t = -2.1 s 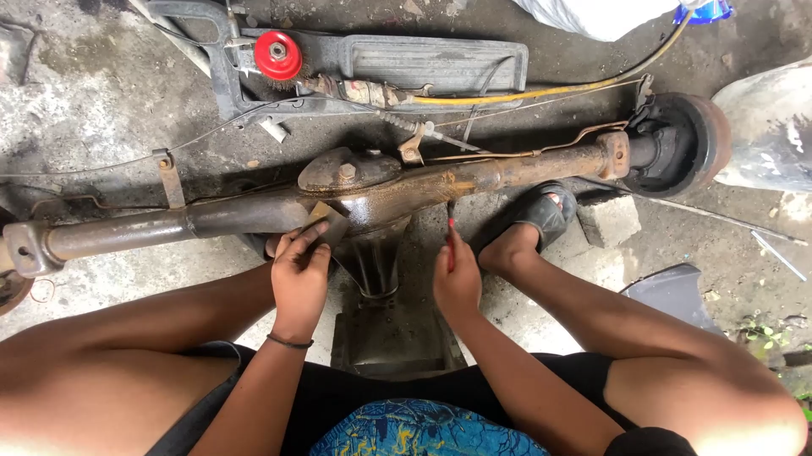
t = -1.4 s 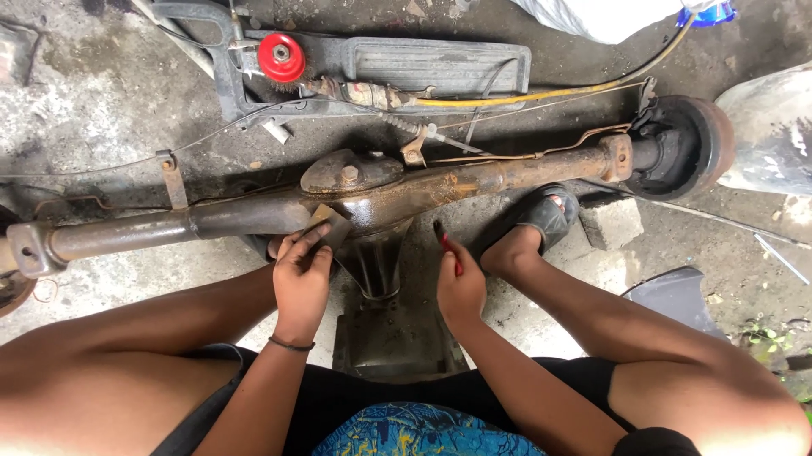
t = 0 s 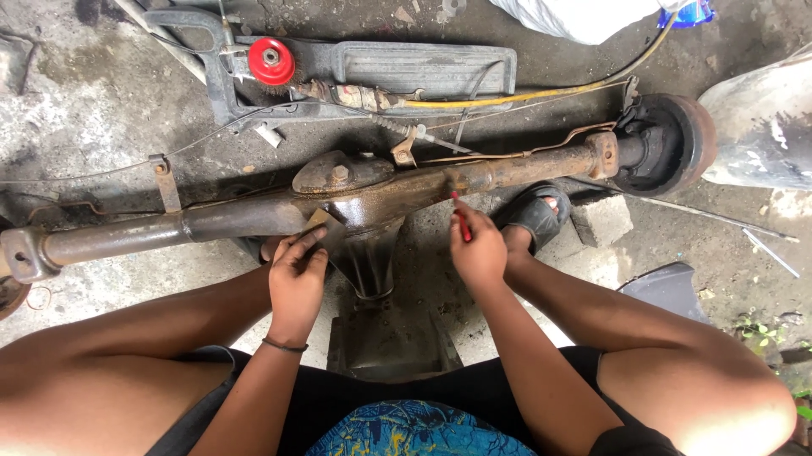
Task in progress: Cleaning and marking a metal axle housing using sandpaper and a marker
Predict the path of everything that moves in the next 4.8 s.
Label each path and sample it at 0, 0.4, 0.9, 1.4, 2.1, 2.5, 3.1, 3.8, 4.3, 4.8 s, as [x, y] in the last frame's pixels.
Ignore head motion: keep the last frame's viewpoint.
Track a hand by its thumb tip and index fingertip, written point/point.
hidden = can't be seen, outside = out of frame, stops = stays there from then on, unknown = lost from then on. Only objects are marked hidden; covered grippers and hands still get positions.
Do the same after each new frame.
small red-handled brush: [461, 214] [432, 240] [443, 225] [507, 204] [517, 193] [480, 188] [474, 171] [454, 139] [425, 134] [415, 135]
folded piece of sandpaper: [325, 227] [326, 228] [331, 230] [330, 229] [333, 224] [352, 213] [379, 210] [364, 214] stops
left hand: [323, 253]/[325, 231] [322, 253]/[326, 232] [326, 254]/[330, 232] [323, 254]/[327, 236] [327, 250]/[332, 231] [348, 241]/[354, 223] [379, 233]/[383, 216] [363, 239]/[365, 220] stops
right hand: [454, 219]/[454, 204] [424, 246]/[429, 238] [436, 227]/[435, 213] [502, 201]/[503, 191] [509, 191]/[507, 178] [486, 191]/[473, 185] [469, 177]/[464, 172] [444, 132]/[460, 158] [411, 128]/[439, 150] [403, 115]/[407, 141]

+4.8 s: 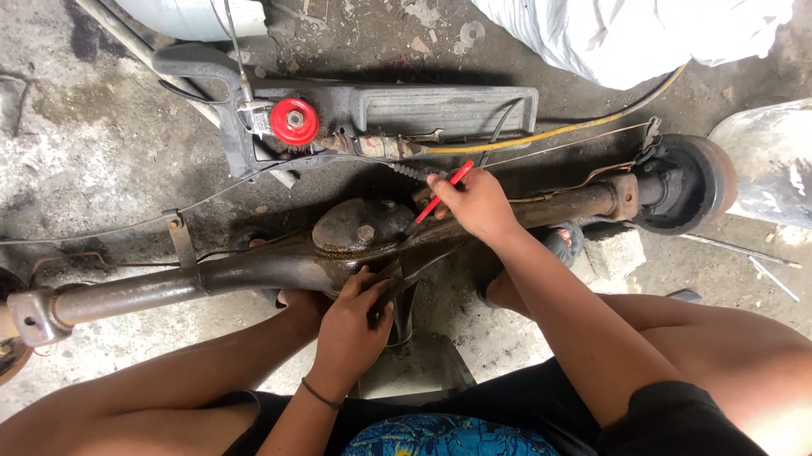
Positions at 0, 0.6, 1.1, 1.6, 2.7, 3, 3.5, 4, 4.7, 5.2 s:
small red-handled brush: [440, 196] [443, 198] [481, 182] [475, 180] [490, 205] [507, 208] [497, 226] [526, 222] [465, 285] [546, 255]
folded piece of sandpaper: [386, 279] [385, 276] [386, 277] [387, 277] [394, 286] [387, 290] [377, 300] [377, 304] [387, 303] [378, 298]
left hand: [388, 307]/[389, 282] [388, 305]/[387, 280] [389, 306]/[387, 282] [388, 305]/[388, 281] [394, 315]/[398, 288] [388, 317]/[390, 293] [381, 324]/[387, 301] stops
right hand: [429, 178]/[432, 201] [434, 179]/[436, 196] [467, 177]/[485, 191] [453, 183]/[478, 197] [475, 207]/[480, 209] [503, 215]/[508, 211] [486, 231]/[493, 227] [524, 216]/[520, 215] [457, 291]/[459, 285] [541, 253]/[539, 249]

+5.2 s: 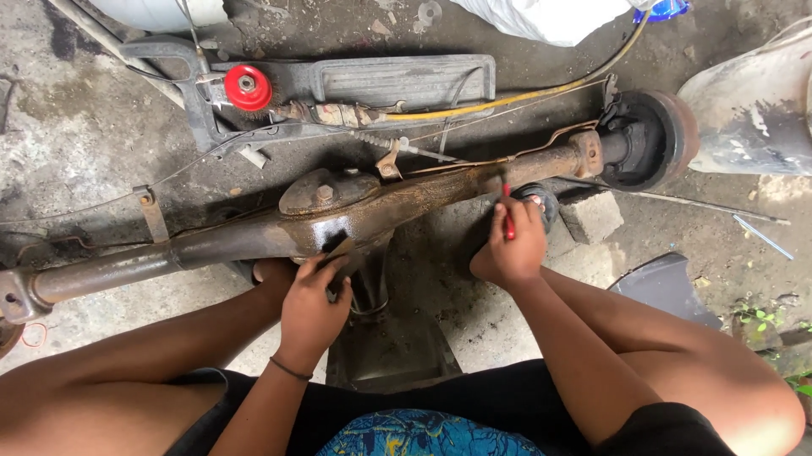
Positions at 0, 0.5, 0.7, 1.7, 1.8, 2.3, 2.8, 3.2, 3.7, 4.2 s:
small red-handled brush: [507, 208] [399, 248] [432, 213] [390, 248] [418, 225] [357, 271] [421, 230] [361, 265] [424, 229] [418, 239]
folded piece of sandpaper: [340, 255] [284, 238] [271, 239] [272, 221] [277, 221] [283, 218] [287, 217] [286, 226] [289, 236] [289, 239]
left hand: [346, 281]/[347, 260] [303, 266]/[288, 238] [294, 266]/[274, 235] [288, 250]/[272, 218] [293, 248]/[278, 217] [302, 246]/[287, 214] [303, 247]/[288, 213] [303, 256]/[288, 223] [306, 264]/[292, 233] [306, 268]/[292, 238]
right hand: [502, 206]/[500, 204] [392, 259]/[391, 242] [430, 218]/[430, 210] [388, 256]/[382, 244] [416, 232]/[414, 223] [359, 287]/[346, 274] [418, 242]/[414, 233] [374, 298]/[359, 270] [427, 261]/[422, 227] [421, 270]/[414, 239]

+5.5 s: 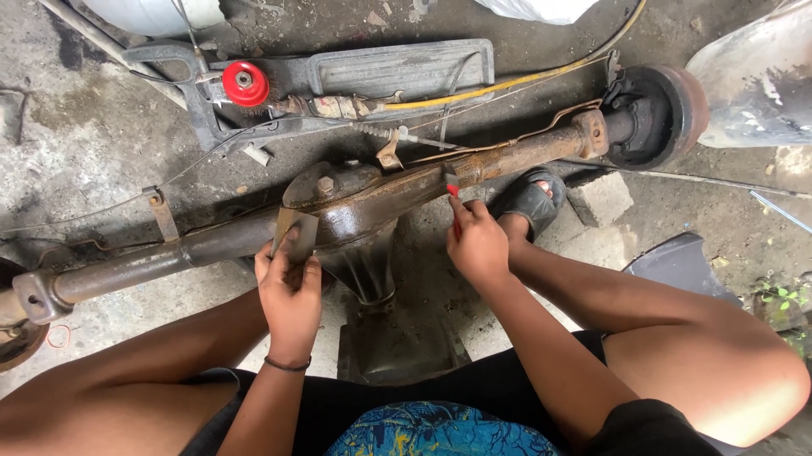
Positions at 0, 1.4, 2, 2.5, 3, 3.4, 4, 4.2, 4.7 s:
small red-handled brush: [454, 203] [407, 225] [412, 223] [412, 209] [410, 194] [381, 204] [413, 189] [458, 170] [471, 164]
folded piece of sandpaper: [296, 234] [298, 233] [302, 234] [303, 230] [291, 227] [291, 208] [300, 211] [302, 209] [314, 199]
left hand: [313, 261]/[298, 231] [311, 261]/[297, 231] [318, 260]/[305, 231] [321, 258]/[306, 227] [306, 253]/[293, 224] [305, 235]/[292, 207] [314, 239]/[301, 207] [318, 238]/[305, 208] [329, 230]/[318, 199]
right hand: [457, 230]/[452, 199] [410, 245]/[407, 228] [417, 244]/[413, 226] [419, 214]/[412, 209] [414, 201]/[409, 191] [386, 207]/[379, 197] [415, 192]/[414, 187] [461, 175]/[463, 173] [464, 164]/[478, 173]

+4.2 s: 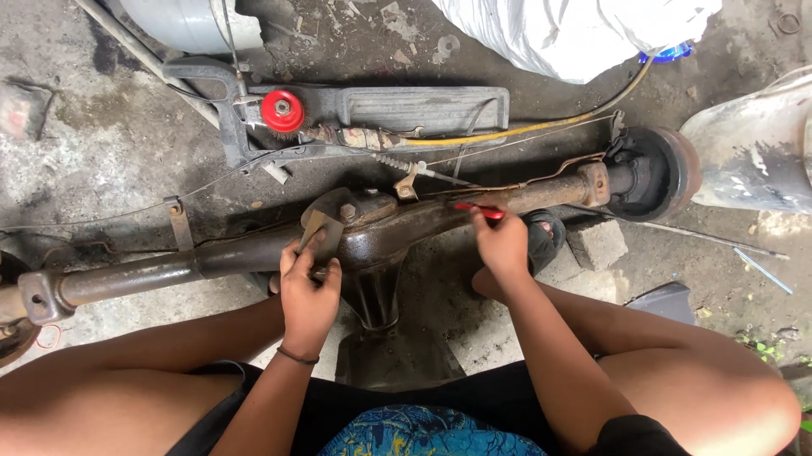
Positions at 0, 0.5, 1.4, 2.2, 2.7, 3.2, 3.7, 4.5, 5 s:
small red-handled brush: [471, 209] [484, 205] [454, 229] [436, 250] [510, 229] [474, 202] [364, 238] [324, 275] [332, 264]
folded piece of sandpaper: [321, 234] [334, 225] [349, 229] [343, 246] [326, 245] [246, 272] [131, 246] hidden hidden
left hand: [334, 264]/[324, 234] [345, 256]/[338, 226] [358, 261]/[350, 231] [351, 274]/[343, 244] [331, 270]/[326, 242] [257, 305]/[246, 266] [159, 284]/[153, 253] [197, 299]/[188, 307] [211, 294]/[221, 292]
right hand: [473, 214]/[475, 212] [478, 204]/[489, 214] [457, 243]/[451, 226] [440, 265]/[432, 244] [504, 232]/[495, 222] [473, 216]/[463, 193] [366, 251]/[359, 235] [328, 281]/[322, 273] [332, 273]/[331, 265]

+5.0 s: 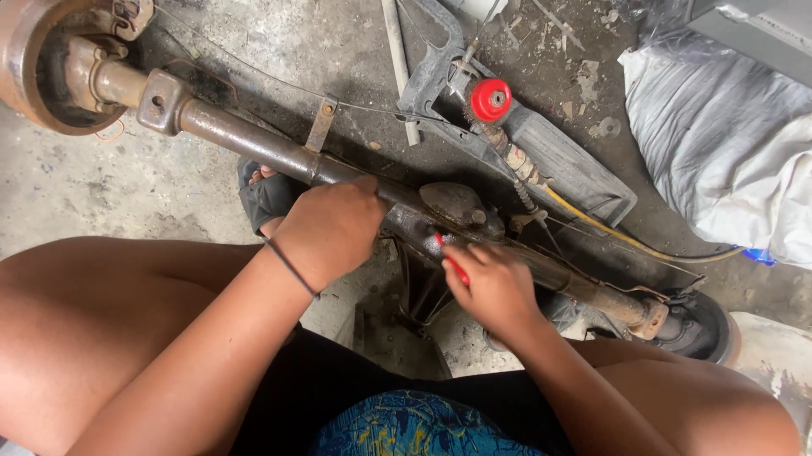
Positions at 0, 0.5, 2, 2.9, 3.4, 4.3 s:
small red-handled brush: [450, 258] [518, 256] [562, 290] [560, 296] [557, 298] [552, 308]
left hand: [363, 225]/[362, 225] [396, 229]/[397, 189] [403, 215]/[392, 192] [394, 247]/[403, 201] [422, 248]/[425, 222] [407, 238]/[405, 211]
right hand: [448, 266]/[446, 258] [519, 269]/[517, 259] [559, 296]/[556, 285] [560, 307]/[557, 296] [556, 307]/[553, 296] [552, 317]/[547, 303]

